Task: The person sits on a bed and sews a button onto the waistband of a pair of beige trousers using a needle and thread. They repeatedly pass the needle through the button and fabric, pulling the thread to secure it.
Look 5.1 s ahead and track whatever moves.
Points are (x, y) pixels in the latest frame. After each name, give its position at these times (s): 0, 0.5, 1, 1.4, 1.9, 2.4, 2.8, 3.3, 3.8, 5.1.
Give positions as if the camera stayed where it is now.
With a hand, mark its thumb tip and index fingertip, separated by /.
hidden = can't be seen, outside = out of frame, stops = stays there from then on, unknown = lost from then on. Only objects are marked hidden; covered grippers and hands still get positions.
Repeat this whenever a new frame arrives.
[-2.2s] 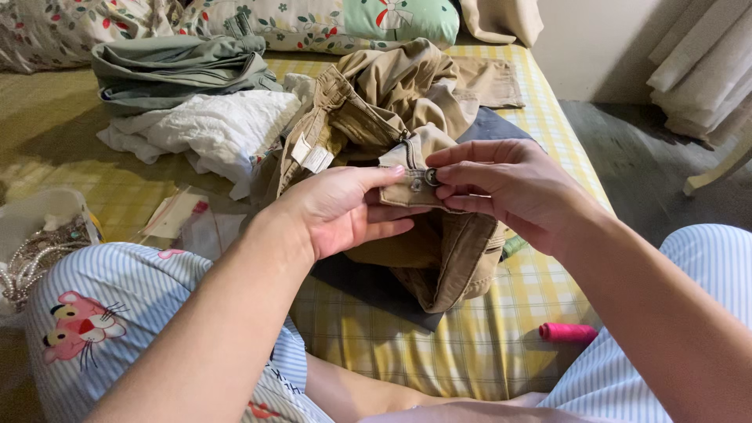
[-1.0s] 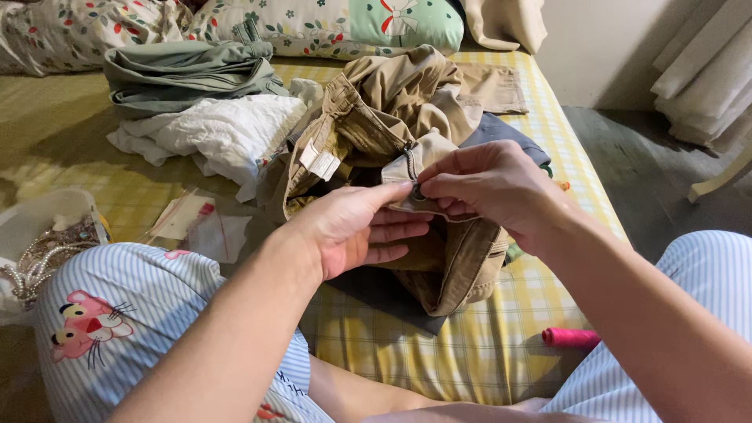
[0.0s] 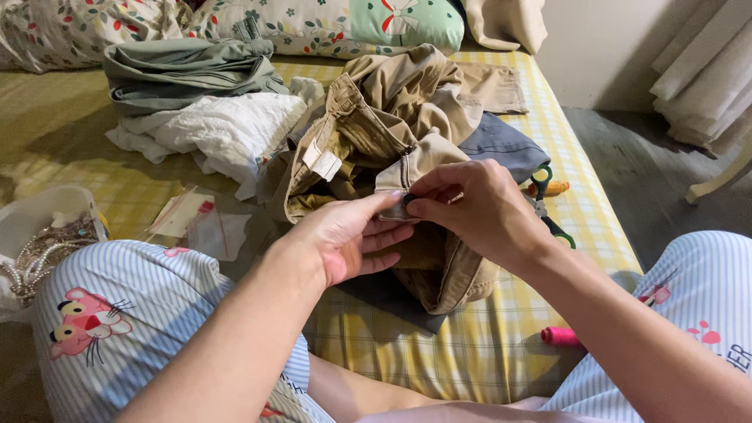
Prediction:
beige trousers: (405, 161) (404, 162) (403, 163) (404, 162) (403, 162) (414, 161) (417, 160) (419, 159) (421, 159) (419, 179)
small dark button: (409, 201) (407, 203) (406, 202) (402, 203) (398, 203) (407, 179) (376, 183) (399, 157) (408, 163) (425, 142)
sewing needle with thread: hidden hidden hidden hidden hidden (502, 280) hidden hidden hidden (511, 13)
left hand: (394, 197)/(398, 204) (391, 195)/(398, 202) (397, 201)/(401, 206) (396, 202)/(400, 208) (390, 204)/(395, 206) (406, 177)/(407, 180) (374, 183)/(374, 186) (395, 158)/(395, 163) (404, 164)/(405, 168) (416, 147)/(418, 147)
right hand: (417, 208)/(414, 195) (416, 211)/(414, 196) (420, 207)/(413, 190) (438, 189)/(428, 179) (508, 169)/(501, 166) (525, 225)/(529, 232) (535, 215)/(538, 225) (511, 227)/(529, 226) (518, 240)/(517, 240) (527, 20)/(512, 31)

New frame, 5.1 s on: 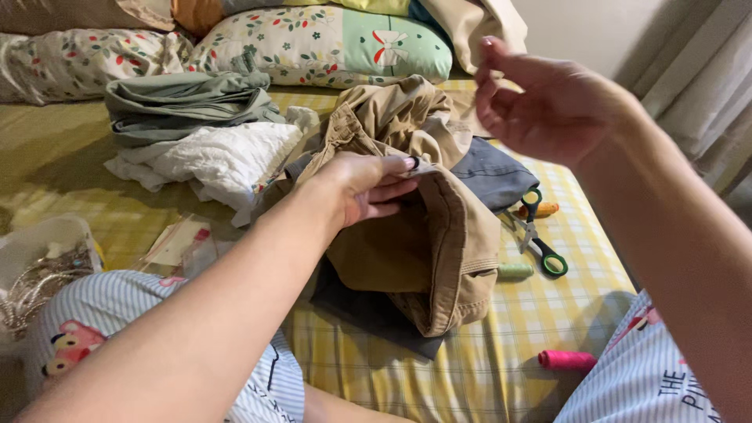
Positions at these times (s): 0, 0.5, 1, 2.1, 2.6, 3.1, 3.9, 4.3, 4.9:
beige trousers: (409, 197) (396, 197) (396, 195) (391, 186) (387, 182) stops
small dark button: (414, 162) (407, 170) (391, 176) (357, 205) hidden hidden hidden hidden hidden
sewing needle with thread: (486, 42) (417, 175) hidden hidden hidden hidden hidden hidden hidden
left hand: (406, 167)/(408, 167) (400, 172)/(402, 169) (383, 183)/(388, 174) (363, 179)/(365, 183) (398, 177)/(395, 180) (396, 173)/(396, 184) (399, 168)/(404, 180) (402, 168)/(403, 180) (406, 173)/(408, 183)
right hand: (501, 49)/(488, 59) (428, 174)/(419, 170) (446, 199)/(435, 201) (418, 203)/(411, 200) (416, 199)/(407, 198) (409, 198)/(402, 193) (414, 188)/(401, 188) (416, 188)/(402, 187) (418, 186)/(407, 180)

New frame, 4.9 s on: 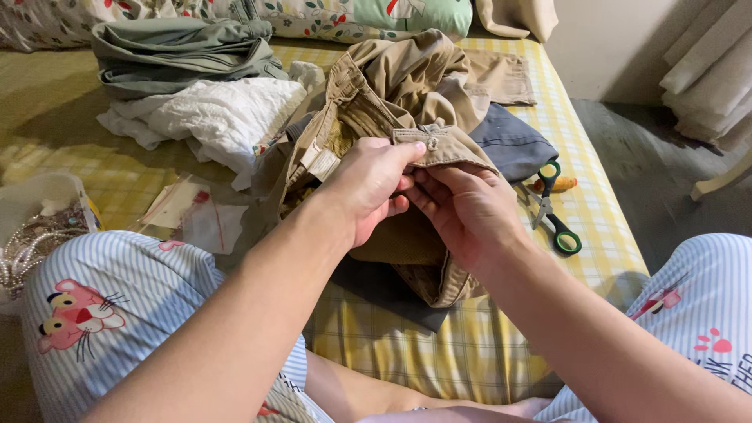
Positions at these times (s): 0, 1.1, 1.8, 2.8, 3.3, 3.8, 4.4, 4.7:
beige trousers: (414, 155) (410, 178) (410, 178) (409, 164) (410, 162) (410, 159) (407, 163) (406, 166)
small dark button: hidden (358, 199) (395, 117) (436, 135) (435, 138) (431, 142) (417, 161) (412, 170)
sewing needle with thread: hidden (463, 154) (391, 111) hidden hidden hidden hidden (441, 97)
left hand: (423, 148)/(425, 159) (364, 145)/(377, 168) (360, 37)/(417, 88) (418, 151)/(421, 149) (417, 149)/(421, 149) (415, 150)/(420, 150) (420, 149)/(421, 157) (408, 169)/(412, 175)
right hand: (435, 163)/(423, 155) (475, 159)/(470, 152) (407, 108)/(400, 100) (442, 149)/(450, 100) (437, 154)/(441, 116) (435, 158)/(437, 137) (438, 156)/(434, 154) (482, 81)/(475, 96)

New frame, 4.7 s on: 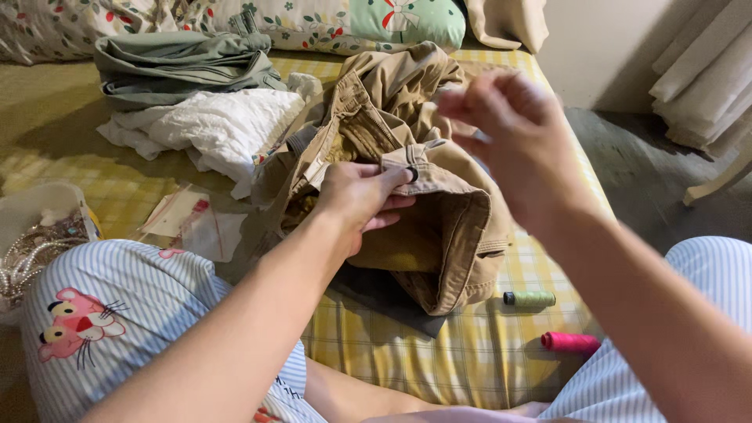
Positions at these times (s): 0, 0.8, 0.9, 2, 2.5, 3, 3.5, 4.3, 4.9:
small dark button: (411, 174) (405, 178) (399, 185) (410, 172) (406, 175) (407, 170) (410, 172) stops
sewing needle with thread: (439, 103) (461, 173) (475, 128) (422, 176) (431, 159) (419, 179) (425, 165) (442, 152) (424, 166)
left hand: (407, 173)/(412, 179) (402, 180)/(401, 185) (397, 185)/(396, 191) (398, 162)/(406, 168) (398, 174)/(405, 179) (399, 154)/(403, 168) (404, 168)/(409, 175) (406, 166)/(409, 169) (402, 165)/(408, 168)
right hand: (478, 88)/(472, 102) (477, 166)/(466, 174) (509, 129)/(481, 137) (420, 167)/(422, 170) (450, 149)/(427, 158) (418, 170)/(421, 175) (427, 160)/(425, 171) (452, 153)/(441, 162) (436, 162)/(427, 167)

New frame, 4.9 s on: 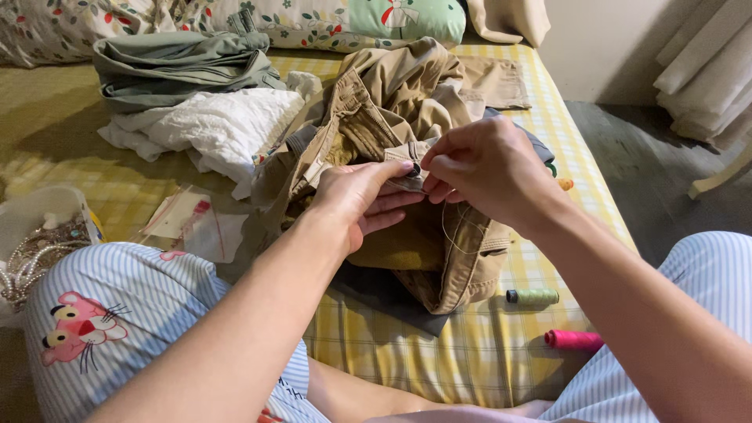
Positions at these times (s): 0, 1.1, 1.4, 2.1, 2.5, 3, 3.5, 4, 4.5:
sewing needle with thread: (423, 166) (443, 137) (418, 179) (431, 157) (419, 166) (420, 167) (421, 167) (419, 166) (408, 156)
right hand: (434, 161)/(426, 167) (440, 151)/(447, 149) (425, 184)/(426, 188) (445, 147)/(439, 148) (428, 163)/(429, 166) (426, 168)/(426, 167) (426, 168)/(428, 167) (430, 170)/(432, 174) (418, 154)/(406, 151)

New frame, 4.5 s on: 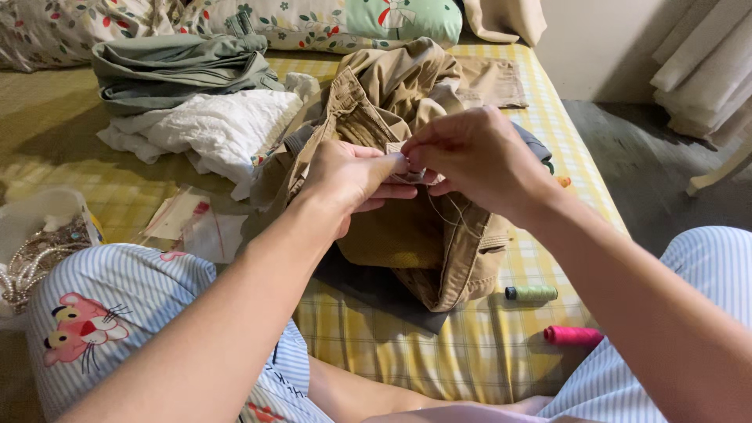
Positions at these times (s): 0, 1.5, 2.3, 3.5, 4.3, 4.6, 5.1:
small dark button: hidden (414, 164) (411, 164) (414, 141) (436, 104) (433, 115) (428, 127)
sewing needle with thread: (405, 155) (419, 152) (412, 162) (419, 155) (439, 138) (440, 152) (445, 173)
left hand: (405, 160)/(409, 167) (399, 165)/(404, 166) (400, 162)/(405, 164) (398, 145)/(401, 146) (416, 98)/(418, 98) (423, 109)/(418, 117) (417, 127)/(414, 126)
right hand: (415, 153)/(403, 150) (430, 147)/(423, 150) (423, 162)/(417, 158) (479, 201)/(458, 203) (448, 128)/(432, 122) (443, 145)/(433, 139) (459, 177)/(444, 185)

